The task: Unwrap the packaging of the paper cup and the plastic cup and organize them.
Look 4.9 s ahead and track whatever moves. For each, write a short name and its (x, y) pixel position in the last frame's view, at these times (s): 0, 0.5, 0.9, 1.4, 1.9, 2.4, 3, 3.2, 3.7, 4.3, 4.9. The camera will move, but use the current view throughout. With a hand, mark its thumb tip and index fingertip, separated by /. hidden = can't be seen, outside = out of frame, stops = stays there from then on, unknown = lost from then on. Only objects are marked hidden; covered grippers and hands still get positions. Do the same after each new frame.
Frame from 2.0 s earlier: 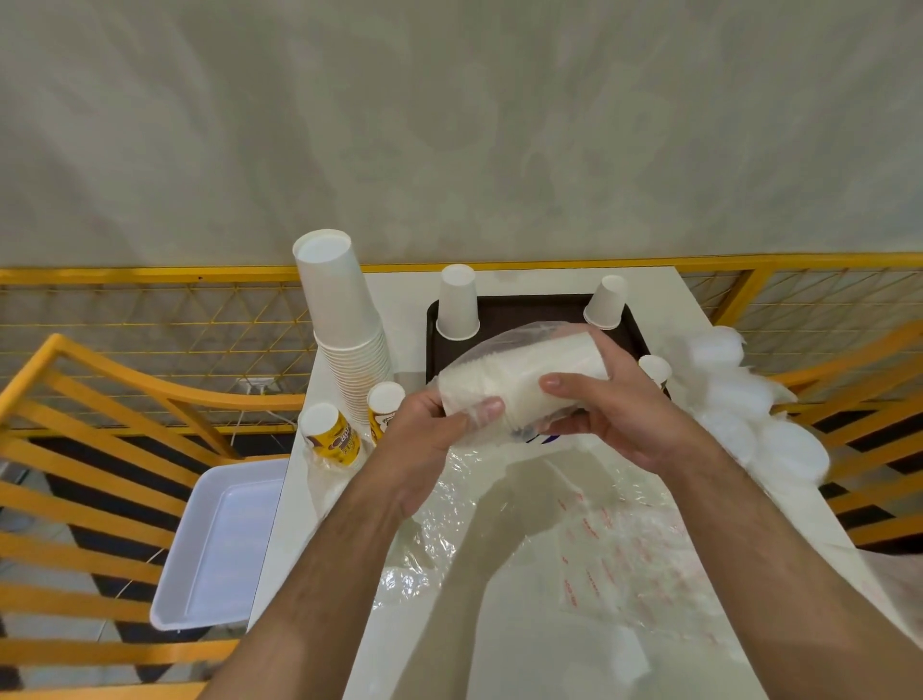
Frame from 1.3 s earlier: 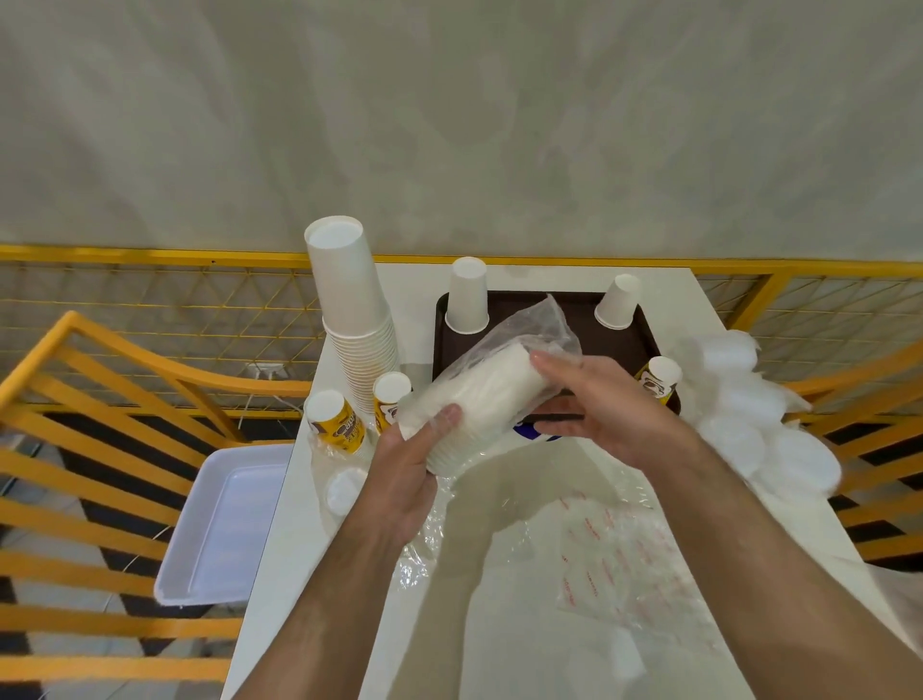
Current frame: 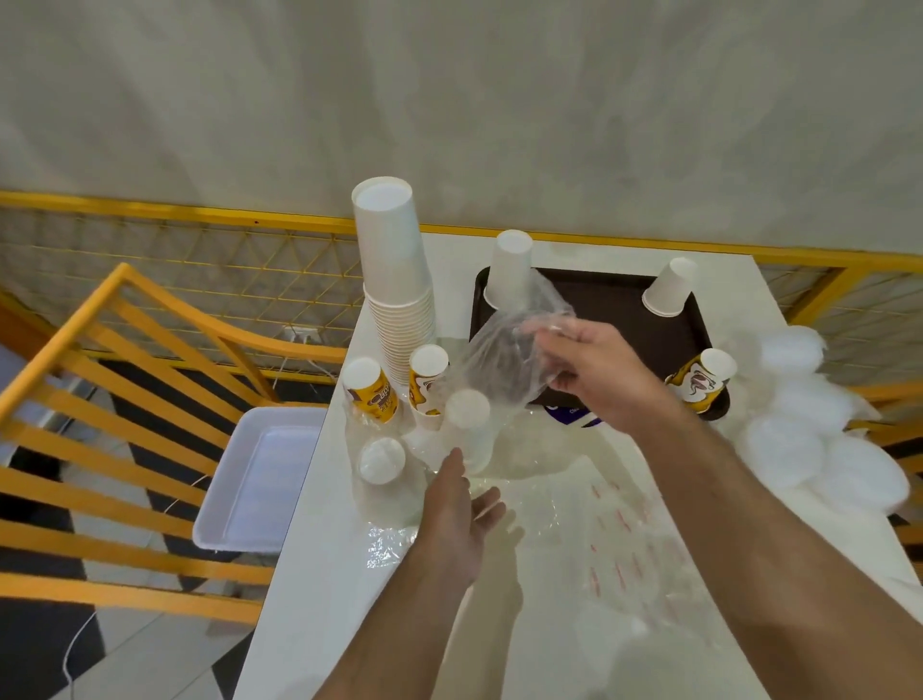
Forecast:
clear plastic cup sleeve: (505, 361) (660, 442) (757, 583) stops
stack of white paper cups: (387, 479) (387, 479) (387, 479) (387, 479) (387, 479) (378, 468) (402, 448) (413, 435) (441, 404) (410, 420) (383, 416)
clear plastic cup sleeve: (387, 483) (387, 483) (387, 483) (387, 483) (387, 483) (374, 466) (404, 440) (414, 428) (430, 411) (417, 410) (402, 401)
left hand: (461, 448)/(469, 462) (610, 460)/(574, 443) (667, 560)/(679, 526) (679, 554)/(678, 525) (478, 559)/(474, 553) (373, 532)/(377, 494) (371, 467)/(387, 454) (371, 452)/(383, 445) (369, 443)/(380, 457) (388, 450)/(388, 427) (372, 440)/(362, 402)
right hand: (540, 338)/(518, 335) (729, 464)/(711, 431) (819, 575)/(837, 544) (726, 591)/(722, 544) (648, 498)/(645, 487) (345, 495)/(378, 430) (411, 427)/(417, 399) (436, 414)/(438, 395) (470, 388)/(469, 372) (458, 352)/(434, 361) (451, 330)/(431, 336)

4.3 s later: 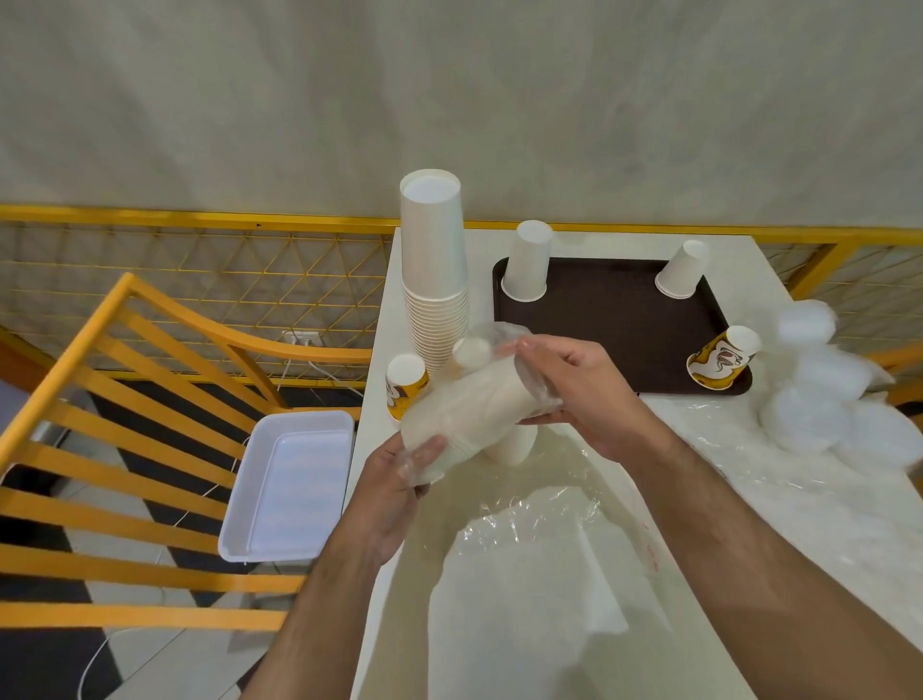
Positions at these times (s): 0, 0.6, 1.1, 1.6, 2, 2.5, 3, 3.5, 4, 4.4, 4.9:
stack of white paper cups: (470, 411) (445, 409) (454, 431) (438, 451) (434, 440) stops
clear plastic cup sleeve: (479, 401) (464, 392) (465, 406) (442, 417) (429, 413) (465, 341) (706, 408) (813, 556) stops
left hand: (456, 443)/(447, 421) (442, 433)/(417, 398) (444, 445)/(434, 425) (416, 466)/(416, 461) (416, 480)/(410, 463) (367, 382)/(382, 384) (632, 411)/(614, 378) (746, 542)/(739, 506) (744, 602)/(741, 525) (757, 610)/(741, 532) (828, 469)/(822, 428)
right hand: (522, 340)/(498, 350) (516, 318)/(493, 325) (470, 394)/(466, 377) (446, 406)/(455, 416) (427, 373)/(438, 393) (500, 305)/(500, 292) (849, 405)/(866, 397) (888, 550)/(869, 529) (817, 591)/(807, 533) (803, 556)/(796, 523) outside

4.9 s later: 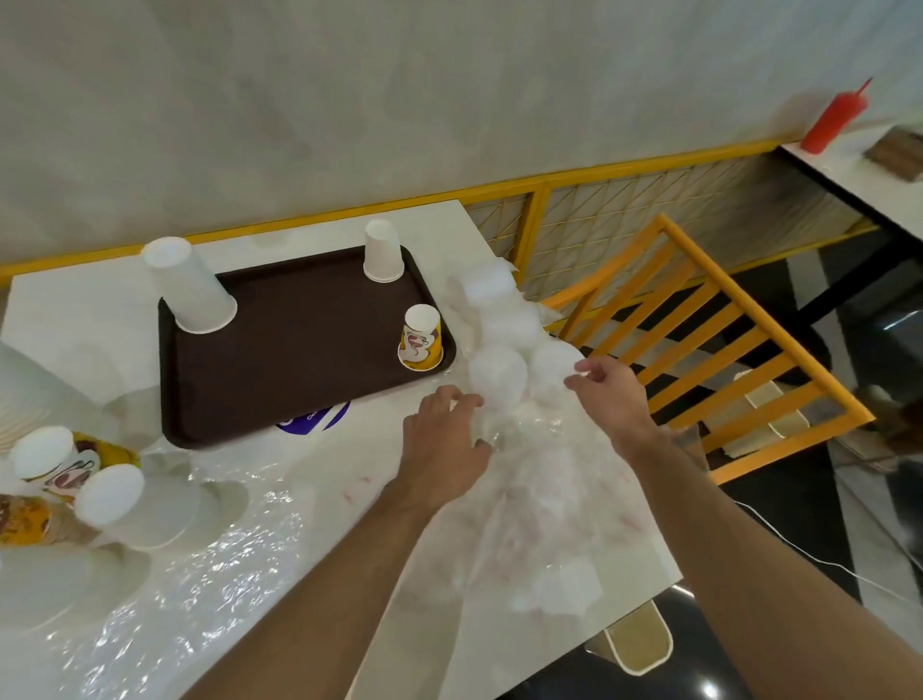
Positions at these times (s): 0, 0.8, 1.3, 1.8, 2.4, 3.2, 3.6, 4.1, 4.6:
stack of white plastic lids: (557, 371) (576, 367) (554, 334) (521, 334) (528, 294) (529, 304) (522, 321) (473, 329) (431, 343)
clear plastic lid bag: (557, 371) (575, 370) (557, 338) (515, 334) (498, 301) (501, 322) (503, 328) (494, 321) (480, 333)
left hand: (486, 435)/(482, 393) (521, 411)/(521, 360) (520, 309)/(538, 311) (471, 335)/(466, 319) (449, 354)/(433, 340) (446, 359)/(464, 352) (478, 307)/(467, 349) (463, 324)/(464, 305) (425, 341)/(428, 330)
right hand: (569, 374)/(576, 366) (574, 353)/(592, 344) (562, 327)/(542, 297) (535, 337)/(512, 313) (558, 286)/(526, 274) (546, 286)/(524, 264) (535, 314)/(518, 286) (537, 285)/(517, 282) (510, 318)/(496, 315)

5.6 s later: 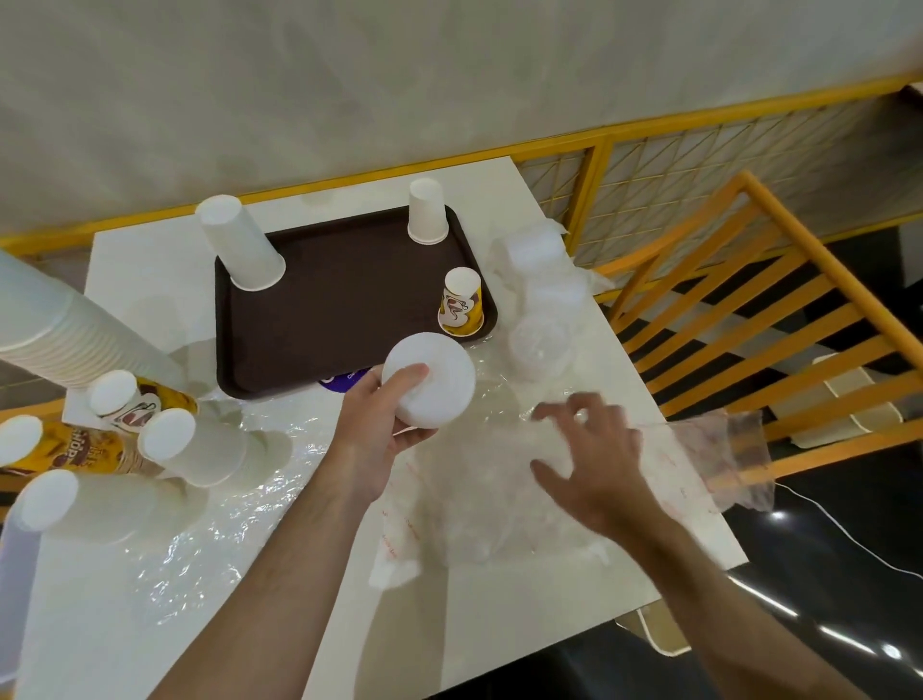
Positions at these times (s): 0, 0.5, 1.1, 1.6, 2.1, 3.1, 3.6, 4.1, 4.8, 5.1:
stack of white plastic lids: (428, 380) (447, 380) (485, 365) (506, 362) (516, 361) stops
stack of white plastic lids: (541, 346) (541, 346) (545, 342) (600, 317) (604, 294) (627, 242) (625, 258) (630, 238) (614, 223) (587, 223)
clear plastic lid bag: (541, 346) (541, 346) (545, 342) (600, 317) (596, 295) (602, 246) (598, 256) (593, 244) (585, 225) (564, 239)
left hand: (424, 368)/(414, 365) (450, 366)/(417, 360) (492, 353)/(460, 348) (506, 346)/(472, 343) (510, 292)/(521, 326) (542, 266)/(532, 291) (492, 251)/(507, 252) (461, 254)/(468, 252) (500, 262)/(513, 264) (548, 314)/(552, 294)
right hand: (527, 457)/(535, 403) (523, 434)/(531, 420) (528, 339)/(556, 346) (591, 326)/(602, 315) (601, 303)/(590, 293) (629, 237)/(601, 227) (626, 263)/(589, 252) (637, 243)/(607, 226) (626, 214)/(597, 215) (608, 199)/(576, 195)

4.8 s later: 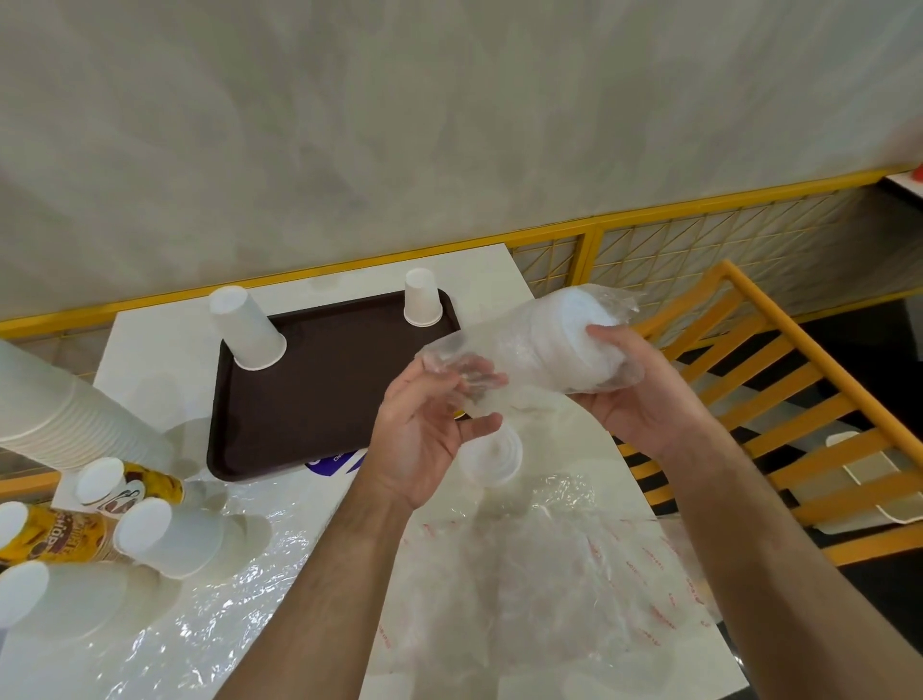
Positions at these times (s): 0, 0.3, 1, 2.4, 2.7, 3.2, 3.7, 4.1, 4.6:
stack of white plastic lids: (568, 341) (541, 343) (517, 351) (482, 341) (480, 343) (463, 344) (462, 354) (402, 401) (379, 438)
clear plastic lid bag: (534, 349) (516, 360) (496, 364) (483, 353) (494, 348) (495, 349) (507, 340) (529, 385) (521, 590)
left hand: (461, 374)/(474, 376) (514, 419)/(515, 401) (518, 382)/(508, 355) (480, 348)/(479, 332) (468, 349)/(475, 332) (459, 347)/(468, 332) (453, 361)/(454, 334) (407, 398)/(406, 387) (384, 434)/(380, 418)
right hand: (585, 327)/(563, 322) (566, 315)/(541, 306) (531, 337)/(522, 312) (565, 315)/(556, 324) (549, 321)/(545, 326) (543, 315)/(546, 338) (519, 334)/(509, 332) (541, 411)/(545, 411) (502, 555)/(573, 516)

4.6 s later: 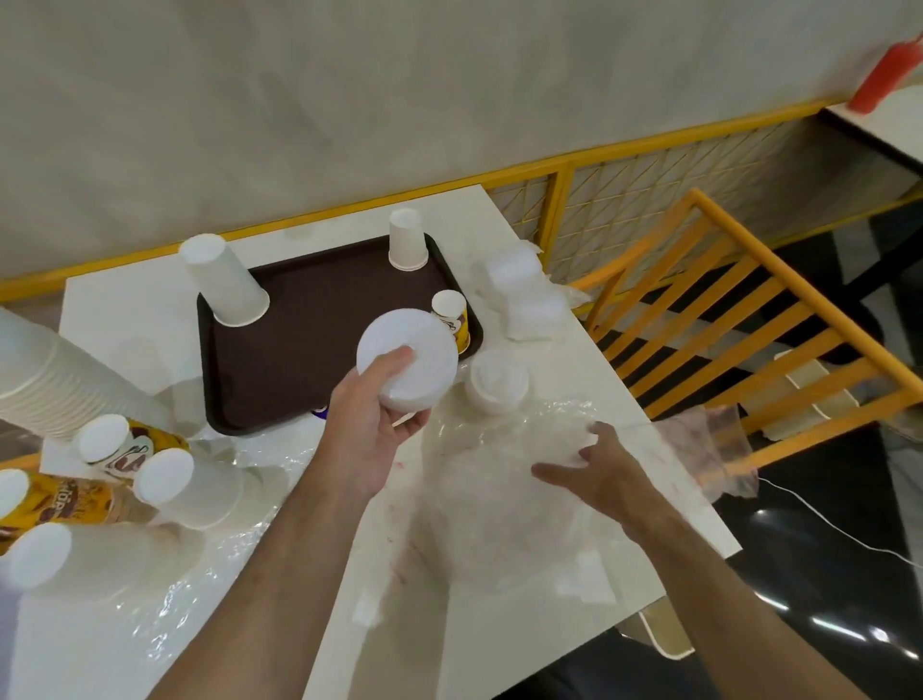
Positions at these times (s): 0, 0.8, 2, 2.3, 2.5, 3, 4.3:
stack of white plastic lids: (407, 359) (446, 384) (565, 365) stops
plastic lids in a long clear bag: (537, 312) (537, 312) (537, 312) (537, 312) (537, 312) (537, 291) (502, 189)
left hand: (412, 354)/(401, 345) (452, 379)/(436, 361) (525, 382)/(523, 351) (513, 336)/(498, 315) (517, 318)/(496, 307) (497, 290)/(504, 287) (395, 248)/(421, 256)
right hand: (528, 464)/(585, 427) (496, 476)/(507, 454) (579, 311)/(595, 302) (511, 304)/(543, 268) (500, 310)/(536, 280) (535, 270)/(532, 269) (536, 160)/(525, 174)

